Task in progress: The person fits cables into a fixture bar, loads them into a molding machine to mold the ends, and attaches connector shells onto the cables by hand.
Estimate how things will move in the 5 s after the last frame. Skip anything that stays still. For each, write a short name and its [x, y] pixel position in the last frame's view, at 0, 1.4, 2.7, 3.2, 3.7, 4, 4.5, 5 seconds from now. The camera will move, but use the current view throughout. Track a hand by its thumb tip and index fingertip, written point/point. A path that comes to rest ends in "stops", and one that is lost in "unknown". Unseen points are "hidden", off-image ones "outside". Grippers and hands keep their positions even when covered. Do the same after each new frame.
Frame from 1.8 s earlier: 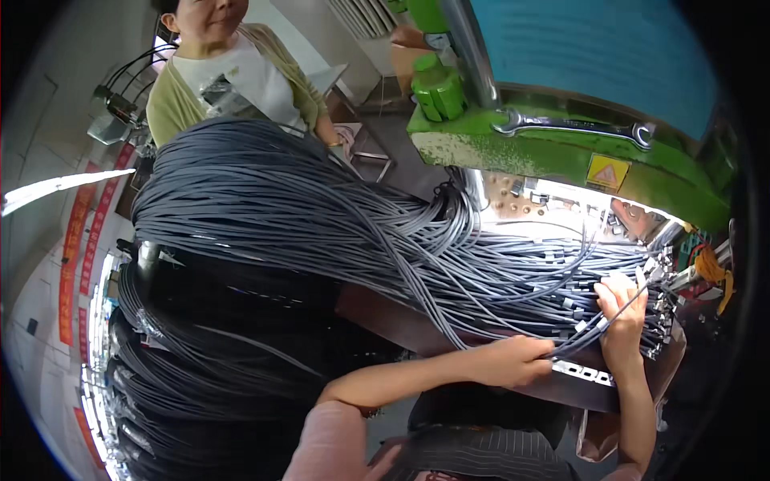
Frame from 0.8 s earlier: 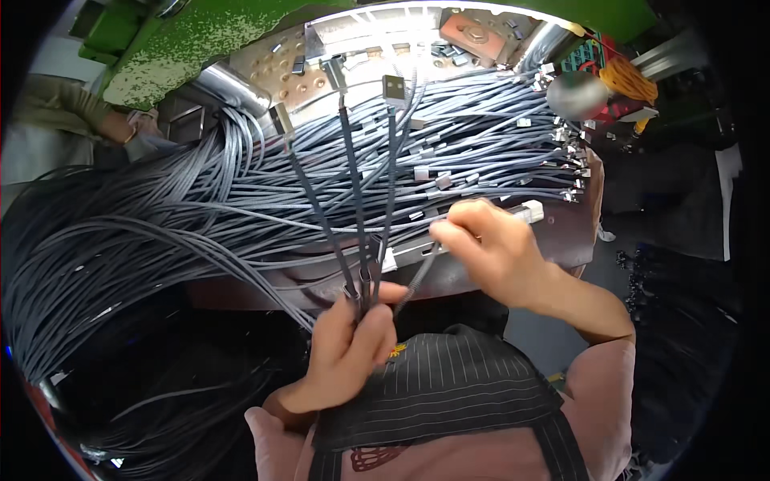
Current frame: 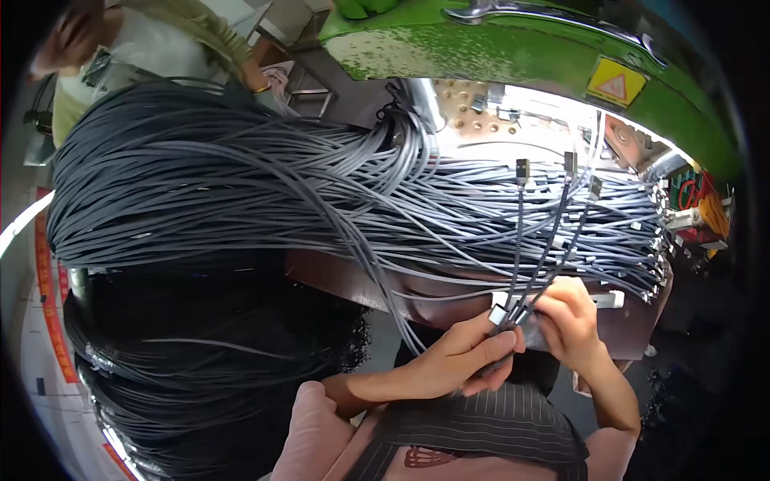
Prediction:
bunch of four gray USB cables: [520, 295] [508, 349] [506, 309] [514, 342] [525, 350] [524, 350] [533, 336] [549, 353]
left hand: [508, 333]/[516, 346] [498, 372]/[506, 392] [482, 322]/[489, 326] [486, 375]/[464, 402] [504, 362]/[502, 385] [508, 366]/[505, 387] [517, 343]/[513, 369] [527, 367]/[507, 383]
right hand: [534, 320]/[535, 301] [547, 319]/[547, 311] [549, 314]/[553, 295] [580, 295]/[579, 278] [579, 318]/[576, 310] [571, 327]/[570, 319] [574, 326]/[573, 311] [584, 298]/[575, 273]

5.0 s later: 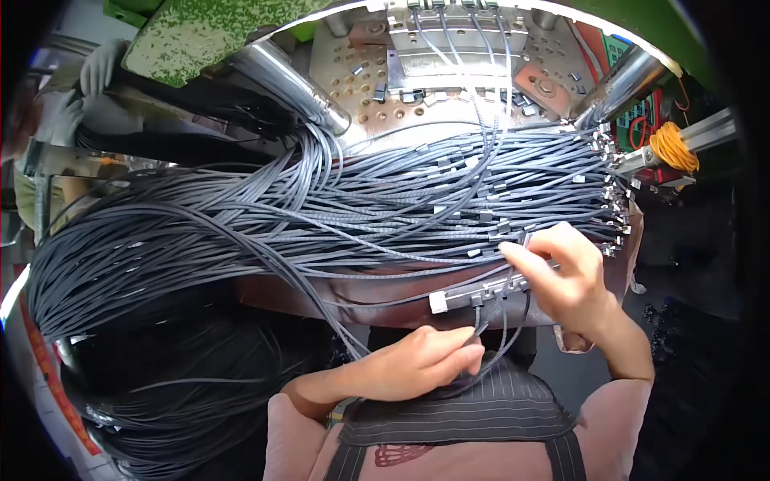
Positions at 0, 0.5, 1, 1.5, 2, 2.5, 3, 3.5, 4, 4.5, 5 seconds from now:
metal fixture bar: [503, 286] [503, 280] [501, 284] [492, 274] [493, 270] [501, 270] [503, 277] [503, 277] [503, 277] [503, 277] [486, 272]
metal fixture bar: [451, 6] [451, 6] [451, 6] [451, 6] [451, 6] [451, 6] [544, 95] [605, 198] [571, 299] stops
bunch of four gray USB cables: [499, 334] [499, 342] [498, 348] [493, 338] [494, 333] [494, 331] [494, 331] [494, 331] [494, 331] [494, 331] [483, 335]
bunch of four gray USB cables: [491, 114] [491, 114] [491, 114] [491, 114] [491, 114] [491, 114] [466, 94] [427, 272] [432, 283] [244, 249] [270, 114]
black plastic molding scrap: hidden hidden hidden hidden hidden hidden hidden hidden [572, 299] [642, 282] hidden
left hand: [478, 352]/[463, 370] [464, 383]/[471, 381] [462, 369]/[473, 360] [436, 292]/[441, 272] [435, 289]/[439, 270] [429, 279]/[437, 258] [473, 87]/[506, 111] [427, 301]/[439, 324] [441, 313]/[453, 328] [151, 230]/[190, 226] [181, 91]/[191, 91]
right hand: [530, 269]/[510, 247] [566, 280]/[563, 259] [548, 287]/[546, 284] [546, 293]/[545, 283] [546, 284]/[540, 273] [558, 253]/[552, 231] [541, 58]/[534, 61] [637, 241]/[626, 211] [608, 282]/[609, 276] [657, 271]/[656, 263] [534, 274]/[525, 257]

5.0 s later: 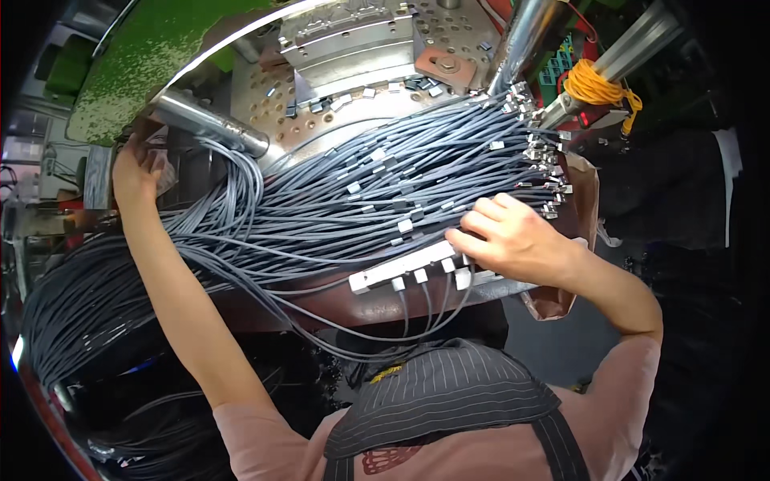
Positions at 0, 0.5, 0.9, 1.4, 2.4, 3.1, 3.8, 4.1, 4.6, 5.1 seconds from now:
metal fixture bar: [427, 257] [375, 19] hidden hidden hidden [369, 30] hidden hidden hidden hidden
metal fixture bar: [499, 278] [499, 278] [499, 278] [499, 278] [499, 278] [499, 278] [510, 264] [478, 266] [478, 260] [478, 260]
bunch of four gray USB cables: [433, 319] [389, 105] [348, 83] [368, 115] [365, 129] stops
bunch of four gray USB cables: hidden hidden hidden hidden hidden hidden hidden [413, 246] [434, 295] [431, 257]
left hand: [128, 140]/[137, 137] [395, 123]/[436, 155] [344, 61]/[380, 91] [352, 65]/[348, 31] [331, 84]/[325, 40] [315, 305]/[321, 294] [399, 265]/[406, 241] [394, 261]/[400, 246] [384, 325]/[382, 314] [430, 273]/[437, 286]
right hand: [477, 250]/[462, 235] [441, 27]/[430, 8] outside [407, 48]/[386, 26] [450, 58]/[420, 33] [536, 273]/[543, 259] [544, 265]/[546, 241] [510, 272]/[513, 248] [508, 213]/[499, 175] [512, 229]/[511, 177]

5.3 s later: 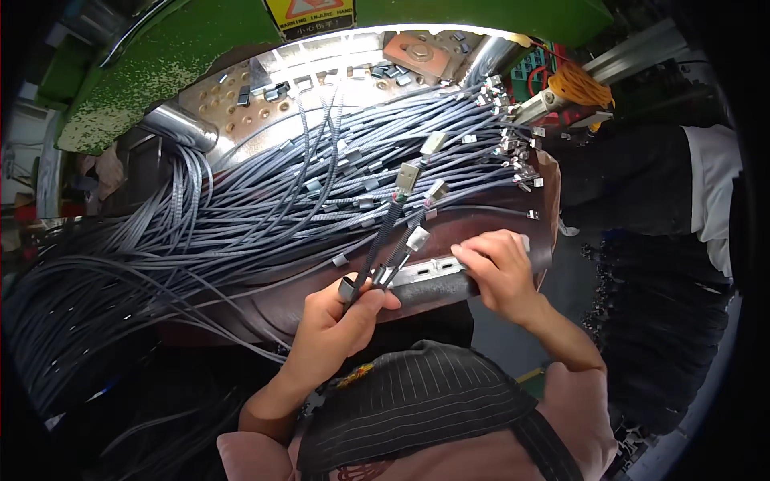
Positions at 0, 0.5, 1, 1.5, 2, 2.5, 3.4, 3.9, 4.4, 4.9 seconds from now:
metal fixture bar: [443, 265] [412, 249] [408, 246] [413, 246] [410, 248] [412, 252] [407, 250] [409, 245] stops
bunch of four gray USB cables: [375, 265] [364, 275] [356, 286] [359, 283] [365, 299] [372, 306] [371, 298] [371, 292] [399, 315] [389, 300]
left hand: [378, 295]/[394, 303] [361, 307]/[379, 302] [346, 309]/[365, 312] [356, 297]/[368, 305] [356, 321]/[370, 321] [352, 324]/[370, 325] [355, 314]/[366, 314] [365, 310]/[371, 307] [383, 337]/[383, 318] [370, 319]/[388, 310]
right hand: [470, 271]/[458, 249] [408, 265]/[401, 255] [400, 261]/[389, 250] [395, 269]/[389, 249] [430, 258]/[410, 241] [425, 260]/[421, 250] [417, 258]/[412, 255] [421, 250]/[416, 238] [458, 257]/[445, 246] [446, 259]/[440, 242]

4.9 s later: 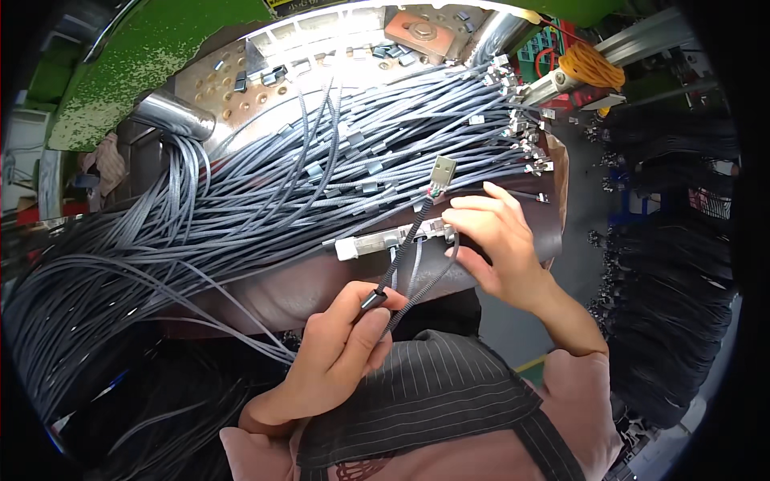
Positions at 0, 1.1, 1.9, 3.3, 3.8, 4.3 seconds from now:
metal fixture bar: hidden hidden hidden [569, 177] [496, 257] [489, 245]
metal fixture bar: [423, 231] [428, 236] [423, 234] [407, 235] stops
bunch of four gray USB cables: [321, 102] [321, 102] [321, 102] [339, 267] [341, 281] [323, 289]
bunch of four gray USB cables: [397, 289] [419, 314] [399, 276] [396, 317] stops
black plastic molding scrap: hidden hidden hidden [586, 197] [500, 256] [562, 235]
left hand: [377, 308]/[396, 299] [404, 345]/[400, 331] [404, 304]/[404, 279] [342, 308]/[360, 323] [349, 322]/[367, 333] [337, 334]/[362, 338]
right hand: [456, 244]/[450, 227] [475, 244]/[477, 230] [470, 238]/[469, 226] [603, 208]/[586, 185] [527, 238]/[527, 234] [572, 216]/[566, 212]

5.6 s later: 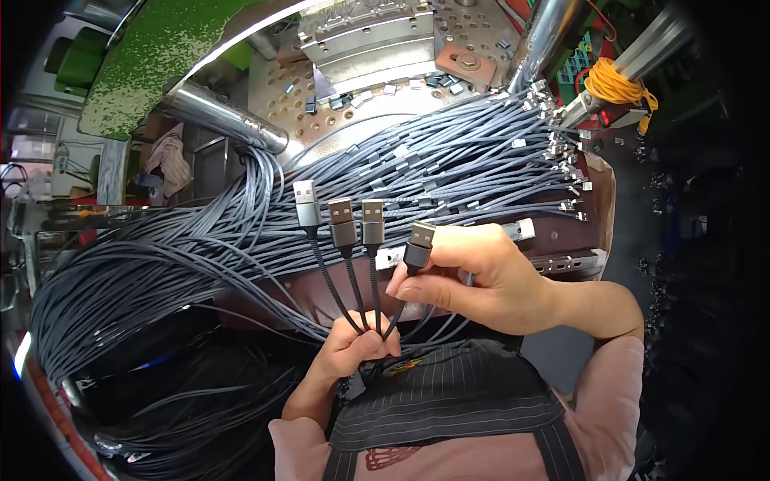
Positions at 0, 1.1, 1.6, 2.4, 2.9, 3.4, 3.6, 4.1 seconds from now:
bunch of four gray USB cables: [367, 301] [391, 297] [205, 204] [359, 179] [382, 182] [388, 183] [376, 193] [351, 191]
thick bundle of gray cables: [261, 174] [261, 174] [261, 174] [261, 174] [281, 154] [269, 159] [253, 151] [227, 129]
left hand: [371, 337]/[395, 347] [402, 331]/[406, 340] [148, 180]/[155, 172] [337, 239]/[332, 225] [262, 122]/[265, 132] [216, 124]/[198, 135] [177, 125]/[185, 126] [107, 158]/[119, 122]
right hand: [405, 296]/[416, 286] [520, 230]/[501, 218] [654, 128]/[656, 97] [353, 193]/[337, 181] [385, 205]/[368, 194] [389, 206]/[366, 191] [378, 217]/[355, 205] [353, 221]/[331, 211]

